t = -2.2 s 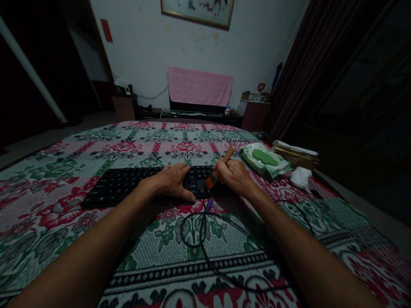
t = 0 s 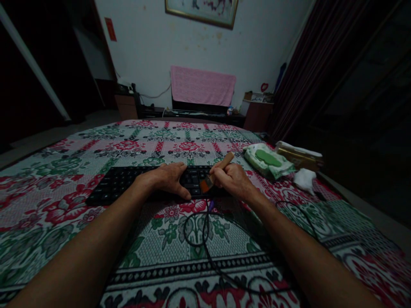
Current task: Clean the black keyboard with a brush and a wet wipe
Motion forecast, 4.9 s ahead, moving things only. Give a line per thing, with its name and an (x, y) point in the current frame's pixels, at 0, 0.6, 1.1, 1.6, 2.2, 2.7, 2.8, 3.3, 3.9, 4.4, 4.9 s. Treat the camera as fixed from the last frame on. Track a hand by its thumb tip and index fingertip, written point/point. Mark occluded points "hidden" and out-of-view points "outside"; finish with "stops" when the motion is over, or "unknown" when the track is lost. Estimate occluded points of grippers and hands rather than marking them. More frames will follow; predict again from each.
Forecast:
wooden-handled brush: (217, 171) (220, 170) (212, 165) (215, 170) (215, 166) (199, 157) (196, 162) (193, 164) (207, 158) (202, 161) (208, 161)
left hand: (190, 197)/(189, 173) (190, 198)/(190, 168) (187, 195)/(184, 172) (186, 195)/(183, 172) (180, 193)/(177, 172) (176, 193)/(173, 174) stops
right hand: (215, 170)/(211, 178) (219, 166)/(215, 173) (211, 167)/(205, 168) (214, 169)/(210, 176) (215, 166)/(209, 163) (198, 156)/(193, 156) (194, 161)/(190, 159) (193, 165)/(188, 165) (206, 157)/(202, 158) (202, 160)/(197, 164) (207, 161)/(203, 167)

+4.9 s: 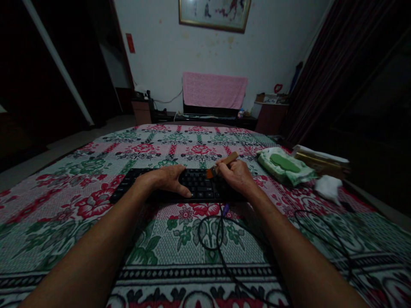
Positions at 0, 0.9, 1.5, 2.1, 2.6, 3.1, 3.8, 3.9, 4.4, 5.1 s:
wooden-handled brush: (222, 165) (220, 170) (214, 161) (186, 154) (181, 156) (183, 155) (185, 155) (186, 157) (184, 158) (190, 161)
left hand: (189, 194)/(186, 176) (194, 173)/(194, 171) (208, 173)/(208, 175) (191, 156)/(191, 161) (185, 156)/(186, 161) (187, 156)/(187, 160) (190, 158)/(189, 161) (190, 159)/(190, 163) (191, 159)/(190, 164) (196, 161)/(193, 167)
right hand: (220, 165)/(217, 171) (218, 167)/(216, 174) (205, 164)/(206, 169) (221, 179)/(218, 171) (209, 186)/(210, 175) (223, 170)/(217, 171) (222, 174)/(216, 174) stops

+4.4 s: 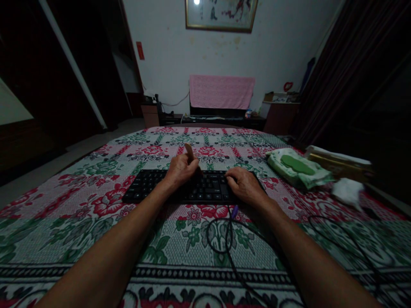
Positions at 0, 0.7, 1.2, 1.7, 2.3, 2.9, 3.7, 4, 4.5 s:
wooden-handled brush: (192, 160) (198, 162) (197, 161) (200, 163) (200, 162) (200, 164) (205, 169) stops
left hand: (199, 161)/(198, 165) (203, 163)/(201, 169) (204, 163)/(201, 169) (204, 164)/(201, 170) (206, 164)/(203, 170) (205, 164)/(204, 171) (210, 170)/(207, 176) stops

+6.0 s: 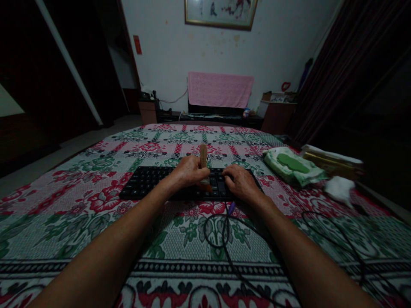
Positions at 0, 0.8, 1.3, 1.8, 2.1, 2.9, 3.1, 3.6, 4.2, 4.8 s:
wooden-handled brush: (204, 168) (193, 163) (197, 163) (203, 167) (207, 169) (211, 170) (207, 173) (197, 173) (186, 171) (186, 169)
left hand: (206, 171)/(204, 177) (196, 166)/(193, 171) (200, 166)/(196, 172) (207, 169)/(203, 176) (211, 172)/(207, 179) (214, 174)/(210, 180) (210, 176)/(206, 181) (201, 176)/(199, 181) (189, 174)/(187, 178) (190, 171)/(186, 177)

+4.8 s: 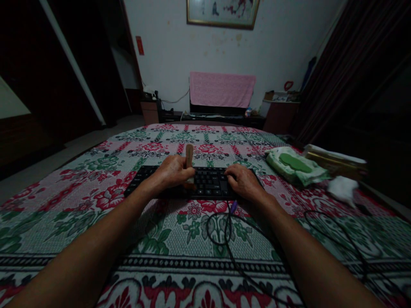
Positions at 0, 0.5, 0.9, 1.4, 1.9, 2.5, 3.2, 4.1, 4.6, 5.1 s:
wooden-handled brush: (189, 168) (185, 163) (189, 165) (188, 163) (187, 162) (182, 157) (184, 159) (185, 158) (187, 158) (191, 160)
left hand: (193, 170)/(189, 176) (189, 165)/(186, 172) (193, 167)/(190, 173) (191, 166)/(189, 172) (193, 164)/(191, 170) (186, 160)/(185, 166) (188, 161)/(187, 166) (189, 158)/(189, 165) (191, 158)/(191, 162) (195, 163)/(197, 163)

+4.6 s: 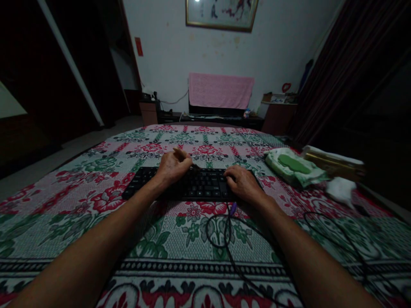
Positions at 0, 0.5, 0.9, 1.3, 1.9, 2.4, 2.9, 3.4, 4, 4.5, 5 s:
wooden-handled brush: (186, 159) (190, 162) (191, 164) (195, 165) (199, 168) (202, 170) (191, 161) (182, 161) (181, 161) (178, 158) (176, 157)
left hand: (190, 160)/(190, 163) (194, 164)/(196, 164) (195, 167)/(197, 173) (200, 167)/(203, 174) (203, 170)/(207, 175) (205, 172)/(210, 172) (195, 163)/(197, 166) (186, 163)/(189, 165) (182, 161)/(184, 162) (180, 159)/(182, 159) (177, 160)/(180, 162)

